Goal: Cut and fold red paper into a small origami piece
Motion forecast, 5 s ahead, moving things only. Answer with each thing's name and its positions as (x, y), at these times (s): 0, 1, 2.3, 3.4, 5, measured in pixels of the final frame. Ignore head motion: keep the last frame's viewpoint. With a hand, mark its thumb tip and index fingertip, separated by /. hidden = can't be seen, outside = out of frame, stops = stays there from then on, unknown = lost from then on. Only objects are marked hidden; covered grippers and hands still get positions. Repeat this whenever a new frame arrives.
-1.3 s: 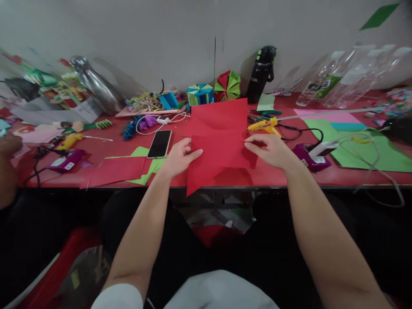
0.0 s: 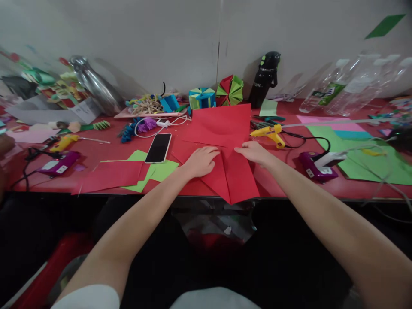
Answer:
folded red paper sheet: (225, 170) (226, 170) (225, 163) (222, 155) (227, 156)
right hand: (233, 149)/(240, 154) (236, 153)/(245, 157) (235, 153)/(246, 164) (234, 158)/(244, 169) (249, 175)/(261, 180)

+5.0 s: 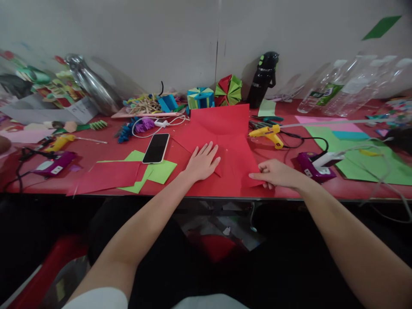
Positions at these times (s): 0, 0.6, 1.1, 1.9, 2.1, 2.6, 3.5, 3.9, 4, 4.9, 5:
folded red paper sheet: (225, 157) (212, 151) (211, 151) (202, 151) (202, 142) (204, 134) (171, 112) (192, 126) (195, 127) (181, 134) (176, 135)
green-handled scissors: hidden hidden hidden (235, 136) (232, 140) (241, 134) (232, 152) (233, 150) (231, 151) (226, 163) (224, 166)
left hand: (219, 159)/(218, 147) (194, 152)/(189, 141) (195, 155)/(186, 140) (177, 143)/(175, 142) (176, 135)/(173, 130) (202, 142)/(202, 144) (182, 129)/(180, 136) (201, 138)/(198, 137) (205, 143)/(201, 137) (185, 152)/(188, 150) (183, 153)/(187, 151)
right hand: (247, 176)/(259, 181) (265, 94)/(265, 99) unknown

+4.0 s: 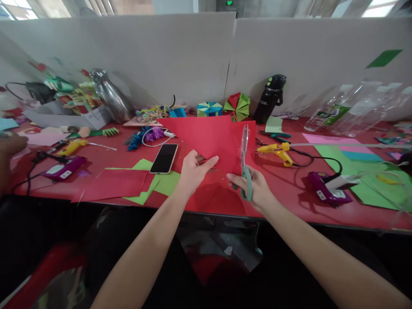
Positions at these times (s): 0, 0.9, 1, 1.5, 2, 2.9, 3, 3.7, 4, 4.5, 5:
folded red paper sheet: (209, 142) (198, 149) (193, 150) (196, 140) (214, 143) (193, 134) (197, 136) (207, 136) (207, 138) (204, 133) (197, 130)
green-handled scissors: (244, 167) (241, 181) (239, 184) (237, 175) (229, 184) (242, 169) (246, 163) (254, 161) (252, 161) (240, 166) (236, 169)
left hand: (219, 158)/(214, 151) (202, 168)/(202, 164) (201, 169)/(202, 166) (206, 162)/(203, 157) (211, 164)/(210, 161) (198, 153)/(194, 152) (201, 155)/(197, 154) (220, 156)/(211, 148) (224, 161)/(213, 151) (218, 161)/(212, 159) (216, 158)/(210, 156)
right hand: (228, 176)/(238, 176) (277, 171)/(243, 215) (274, 173)/(244, 218) (267, 170)/(238, 206) (247, 179)/(230, 205) (252, 169)/(238, 189) (255, 165)/(241, 183) (236, 174)/(243, 170) (237, 171)/(244, 171) (253, 171)/(233, 184) (245, 179)/(231, 189)

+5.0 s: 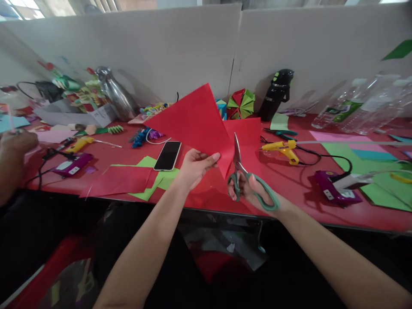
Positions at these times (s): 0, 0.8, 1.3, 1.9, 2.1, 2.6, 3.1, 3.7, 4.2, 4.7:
folded red paper sheet: (201, 127) (176, 124) (194, 135) (195, 136) (197, 137) (199, 138) stops
green-handled scissors: (239, 167) (251, 167) (237, 177) stops
left hand: (219, 155)/(214, 153) (201, 143)/(198, 142) (205, 144)/(198, 141) (205, 145)/(197, 138) (205, 145)/(197, 138) (207, 146)/(199, 141) (207, 146)/(199, 139) (209, 147)/(201, 140) stops
right hand: (249, 176)/(234, 187) (252, 172)/(249, 183) (234, 184)/(239, 194) stops

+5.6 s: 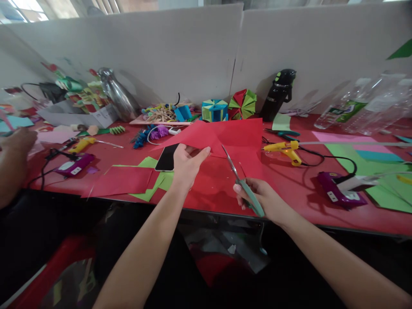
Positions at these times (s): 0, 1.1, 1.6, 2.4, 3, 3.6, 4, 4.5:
folded red paper sheet: (202, 137) (207, 143) (210, 145) (214, 146) (214, 145) (219, 145) stops
left hand: (210, 148)/(202, 141) (213, 148)/(201, 141) (217, 152)/(205, 143) (222, 155)/(210, 145) (221, 154)/(208, 145) (227, 160)/(212, 147) (230, 163)/(218, 147) (230, 164)/(215, 147)
right hand: (234, 187)/(242, 194) (232, 184)/(243, 194) (233, 183)/(243, 194) (232, 185)/(240, 193) (234, 183)/(239, 197) (236, 181)/(236, 197) (237, 178)/(237, 196) (237, 178)/(239, 194)

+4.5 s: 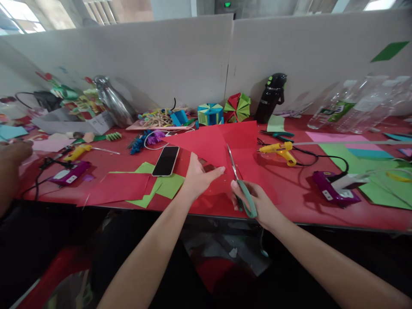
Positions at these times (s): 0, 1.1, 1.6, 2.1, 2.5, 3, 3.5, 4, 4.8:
folded red paper sheet: (214, 150) (214, 150) (218, 150) (215, 152) (213, 148) (213, 153) (207, 144) (207, 142) (210, 146)
left hand: (226, 168)/(211, 151) (228, 170)/(211, 149) (230, 173)/(215, 151) (220, 158)/(219, 154) (221, 160)/(219, 156) (221, 161)/(216, 156) (223, 163)/(217, 155) (224, 163)/(216, 151) (224, 166)/(219, 159)

